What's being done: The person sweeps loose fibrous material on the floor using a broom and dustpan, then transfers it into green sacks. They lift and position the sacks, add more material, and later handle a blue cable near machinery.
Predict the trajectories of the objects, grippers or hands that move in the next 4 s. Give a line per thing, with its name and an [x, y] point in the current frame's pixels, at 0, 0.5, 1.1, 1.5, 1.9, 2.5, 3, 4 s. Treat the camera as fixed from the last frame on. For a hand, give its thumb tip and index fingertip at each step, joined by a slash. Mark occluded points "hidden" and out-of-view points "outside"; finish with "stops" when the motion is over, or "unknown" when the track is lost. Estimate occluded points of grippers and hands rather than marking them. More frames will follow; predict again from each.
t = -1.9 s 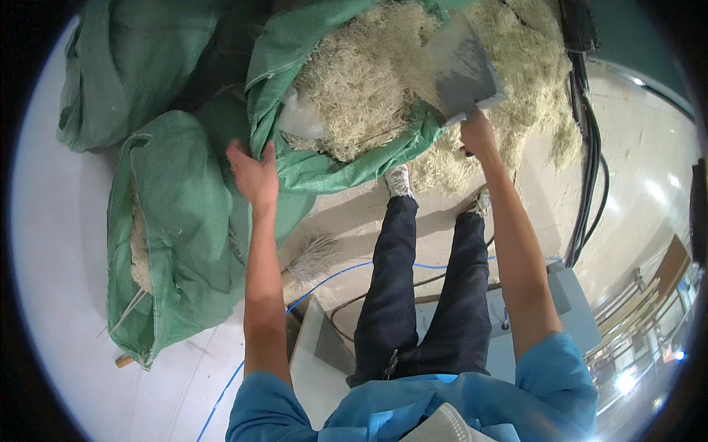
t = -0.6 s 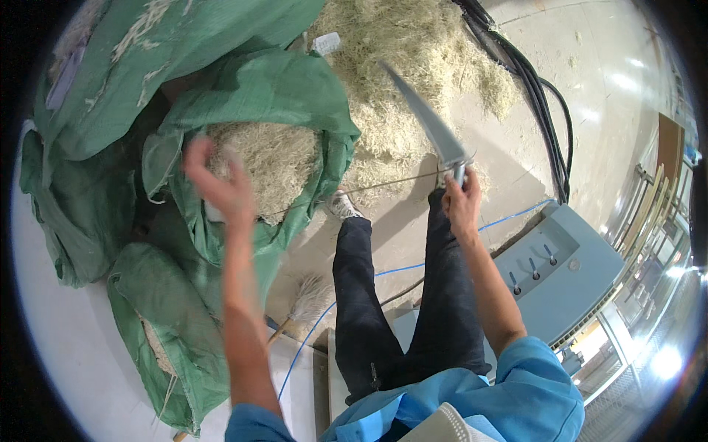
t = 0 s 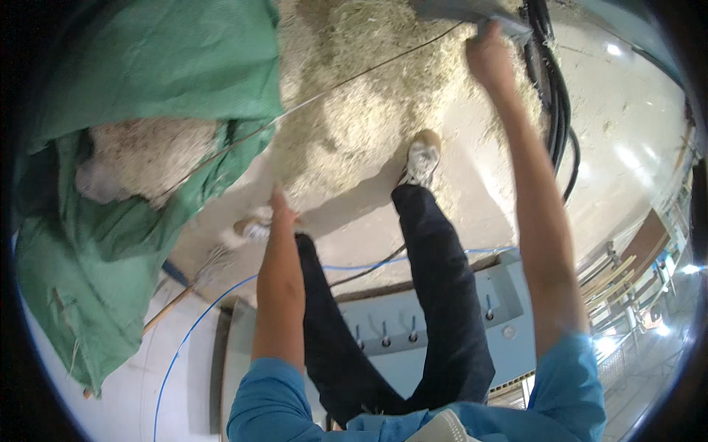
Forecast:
grey metal dustpan: [470, 11] [392, 62] [428, 15] [381, 9] [307, 11] [148, 64] [77, 132] [556, 94]
open green woven sack: [155, 138] [155, 138] [155, 138] [155, 138] [155, 138] [163, 127] [141, 129] [177, 96]
heap of pale fibrous shavings: [376, 88] [376, 88] [373, 93] [406, 79] [468, 98] [201, 48] [392, 33] [392, 33]
left hand: [276, 181]/[283, 185] [300, 140]/[314, 137] [295, 124]/[295, 135] [329, 113]/[330, 106] [351, 154]/[328, 141] [153, 204]/[132, 187] [106, 255]/[102, 243] [417, 64]/[404, 33]
right hand: [468, 40]/[488, 27] [421, 115]/[438, 99] outside [461, 105]/[461, 96] [526, 175]/[523, 150] [163, 89]/[181, 92] [131, 149]/[121, 107] [574, 159]/[557, 164]

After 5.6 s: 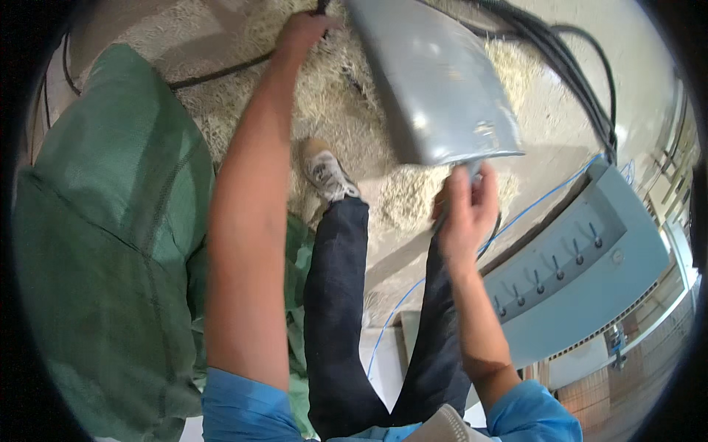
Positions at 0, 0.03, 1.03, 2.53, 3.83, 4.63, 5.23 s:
grey metal dustpan: [437, 88] [458, 91] [389, 43] [353, 82] [544, 232] [468, 130] [337, 137]
black power cable: [321, 13] [324, 20] [294, 52] [307, 92] [551, 170] [560, 286] [411, 356]
left hand: [333, 21]/[318, 29] [334, 21]/[320, 30] [305, 34]/[300, 50] [296, 21]/[284, 28] [539, 133]/[529, 124] [583, 249]/[559, 193] [480, 282]/[484, 261]
right hand: [445, 167]/[447, 157] [469, 167]/[468, 163] [380, 77]/[390, 84] [375, 117]/[381, 104] [551, 262]/[549, 260] [460, 151]/[462, 155] [351, 162]/[359, 150]

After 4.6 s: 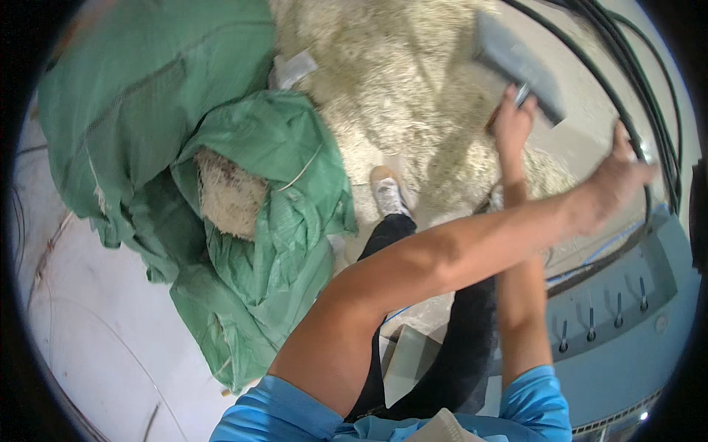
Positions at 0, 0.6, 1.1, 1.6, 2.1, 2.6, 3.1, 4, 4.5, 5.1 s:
grey metal dustpan: [514, 64] [379, 33] [349, 87] [541, 132] [540, 188] hidden hidden [490, 71] [437, 62] [420, 137]
black power cable: [631, 133] [511, 83] stops
heap of pale fibrous shavings: [398, 88] [398, 88] [398, 88] [398, 88] [435, 148] [444, 125] [288, 191] [326, 175] stops
left hand: [655, 169]/[615, 121] [497, 149]/[504, 119] [413, 254]/[415, 247] [372, 149]/[359, 139] [372, 97]/[345, 84] [429, 122]/[399, 108] [226, 225]/[225, 207] [322, 266]/[304, 249] [322, 243]/[307, 234] [397, 208]/[398, 210]
right hand: [506, 85]/[509, 96] [385, 56]/[399, 57] [357, 119]/[368, 106] [548, 198]/[558, 194] [548, 210]/[556, 220] [515, 184]/[519, 184] [398, 237]/[405, 232] [505, 114]/[512, 123] [457, 103]/[479, 90] [455, 172]/[462, 158]

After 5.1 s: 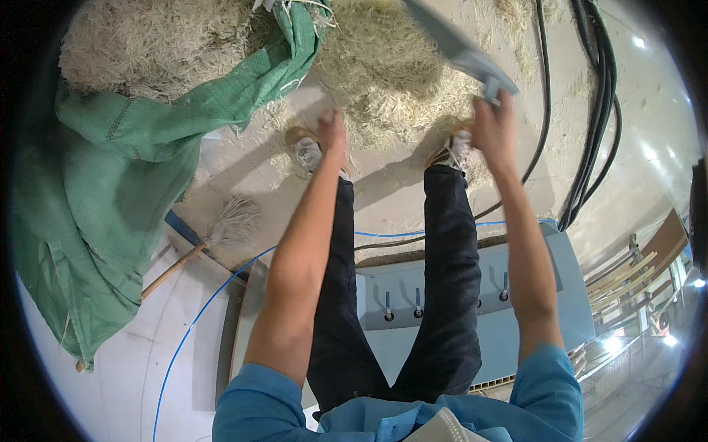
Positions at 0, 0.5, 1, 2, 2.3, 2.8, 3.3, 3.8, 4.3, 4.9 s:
grey metal dustpan: [459, 46] [522, 82] [502, 71] outside outside [471, 134] [373, 110] [399, 107] [461, 66] hidden
open green woven sack: [183, 66] [183, 66] [183, 66] [183, 66] [183, 66] [183, 66] [183, 66] [183, 66] [183, 66] [189, 15]
heap of pale fibrous shavings: [387, 72] [387, 72] [407, 61] outside [203, 28] [374, 98] [348, 88] [358, 86] [376, 21] [164, 6]
left hand: [337, 108]/[327, 112] [349, 12]/[310, 25] [359, 7]/[304, 22] outside [120, 84]/[137, 73] [282, 136]/[267, 137] [289, 73]/[275, 75] [361, 100]/[335, 93] [282, 113]/[248, 81] [170, 83]/[182, 102]
right hand: [481, 101]/[487, 92] [561, 114]/[571, 128] [528, 97]/[539, 112] [537, 99]/[549, 117] outside [509, 169]/[516, 178] [390, 137]/[396, 139] [394, 145]/[398, 148] [456, 166]/[472, 171] outside

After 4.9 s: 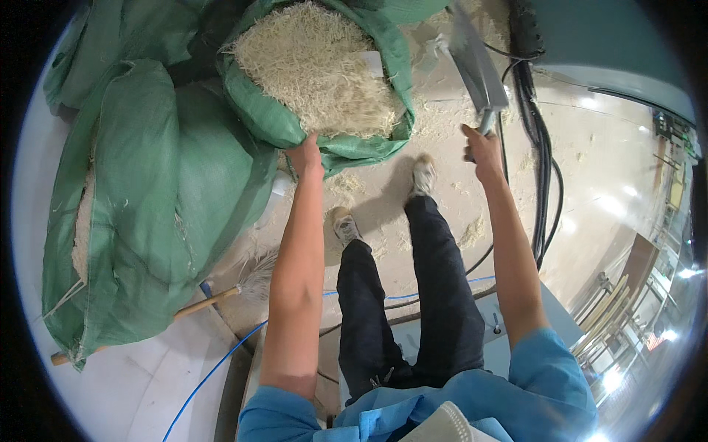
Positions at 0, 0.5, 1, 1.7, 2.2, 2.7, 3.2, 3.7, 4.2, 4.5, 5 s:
grey metal dustpan: [476, 64] [404, 71] [502, 15] hidden hidden hidden hidden hidden hidden hidden hidden
open green woven sack: [319, 86] [305, 113] [287, 112] [305, 73] [305, 73] [305, 73] hidden hidden hidden hidden hidden
left hand: [313, 129]/[297, 147] [297, 193]/[303, 203] [133, 214]/[141, 215] [262, 224]/[263, 213] [581, 165]/[572, 184] [520, 105]/[505, 105] [605, 153]/[597, 143] [615, 169]/[600, 157] [647, 234]/[640, 229] [627, 309]/[622, 308] [612, 257]/[611, 254]
right hand: [461, 125]/[468, 129] [397, 100]/[401, 103] [480, 63]/[469, 58] unknown

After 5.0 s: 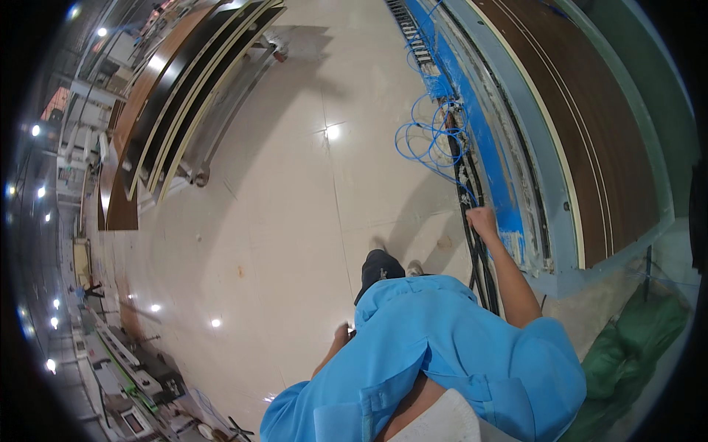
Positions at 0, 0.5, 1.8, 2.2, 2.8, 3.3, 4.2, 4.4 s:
blue air blow gun: [555, 11] [555, 11] [555, 11] outside outside [510, 92] [464, 325] [489, 302]
blue air hose: [426, 138] [426, 138] [506, 2] outside [354, 24] [426, 95] [416, 277] [434, 268]
left hand: [348, 316]/[352, 318] [316, 143]/[316, 144] [361, 50]/[360, 57] outside [371, 19]/[374, 19] [422, 136]/[429, 148] [411, 252]/[401, 255] [413, 241]/[409, 249]
right hand: [468, 214]/[471, 224] [439, 134]/[440, 136] [513, 12]/[518, 15] outside [364, 57]/[373, 48] [467, 220]/[474, 214] [468, 331]/[470, 319] [496, 306]/[496, 293]

